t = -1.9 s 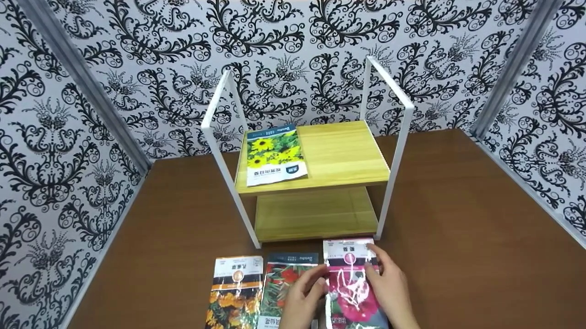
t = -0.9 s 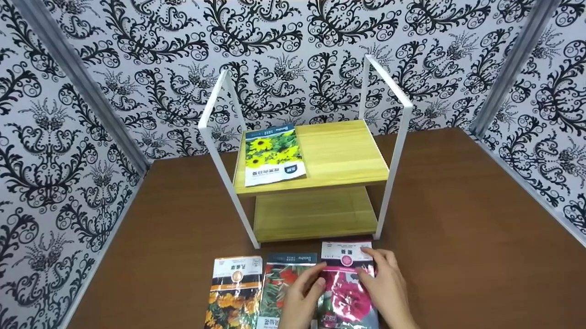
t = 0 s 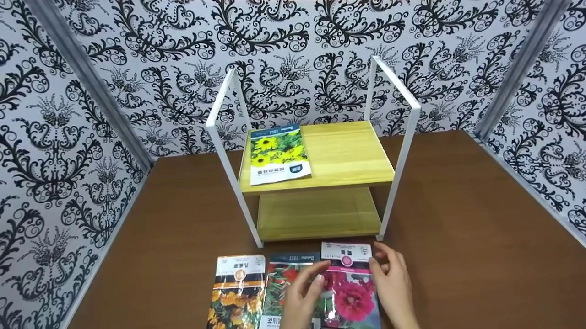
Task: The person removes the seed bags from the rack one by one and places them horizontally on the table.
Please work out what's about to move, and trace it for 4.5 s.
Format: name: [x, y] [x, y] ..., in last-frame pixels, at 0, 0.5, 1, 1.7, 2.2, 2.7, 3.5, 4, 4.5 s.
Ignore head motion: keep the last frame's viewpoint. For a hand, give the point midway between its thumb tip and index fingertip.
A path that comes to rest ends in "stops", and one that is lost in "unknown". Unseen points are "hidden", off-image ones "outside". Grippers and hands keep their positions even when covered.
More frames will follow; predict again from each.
right hand: [376, 253] [375, 251] [373, 252] [369, 255] [363, 260] stops

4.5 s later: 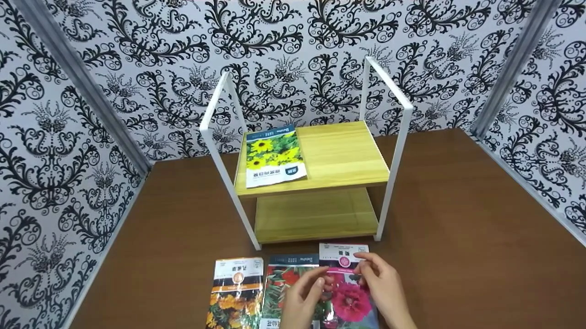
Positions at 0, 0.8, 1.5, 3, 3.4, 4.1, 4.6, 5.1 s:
left hand: [328, 276] [329, 276] [330, 277] [300, 262] [278, 246] [244, 194] [253, 178] [259, 184]
right hand: [360, 261] [358, 262] [358, 263] [364, 252] [353, 234] [317, 180] [307, 168] [299, 171]

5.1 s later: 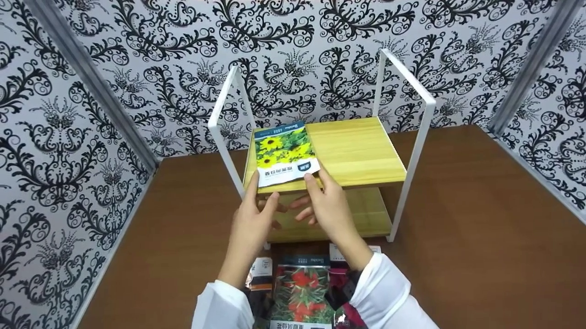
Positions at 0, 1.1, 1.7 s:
yellow sunflower seed bag: [285, 153] [308, 186] [352, 215]
left hand: [269, 183] [281, 213] [325, 251]
right hand: [311, 170] [335, 216] [387, 254]

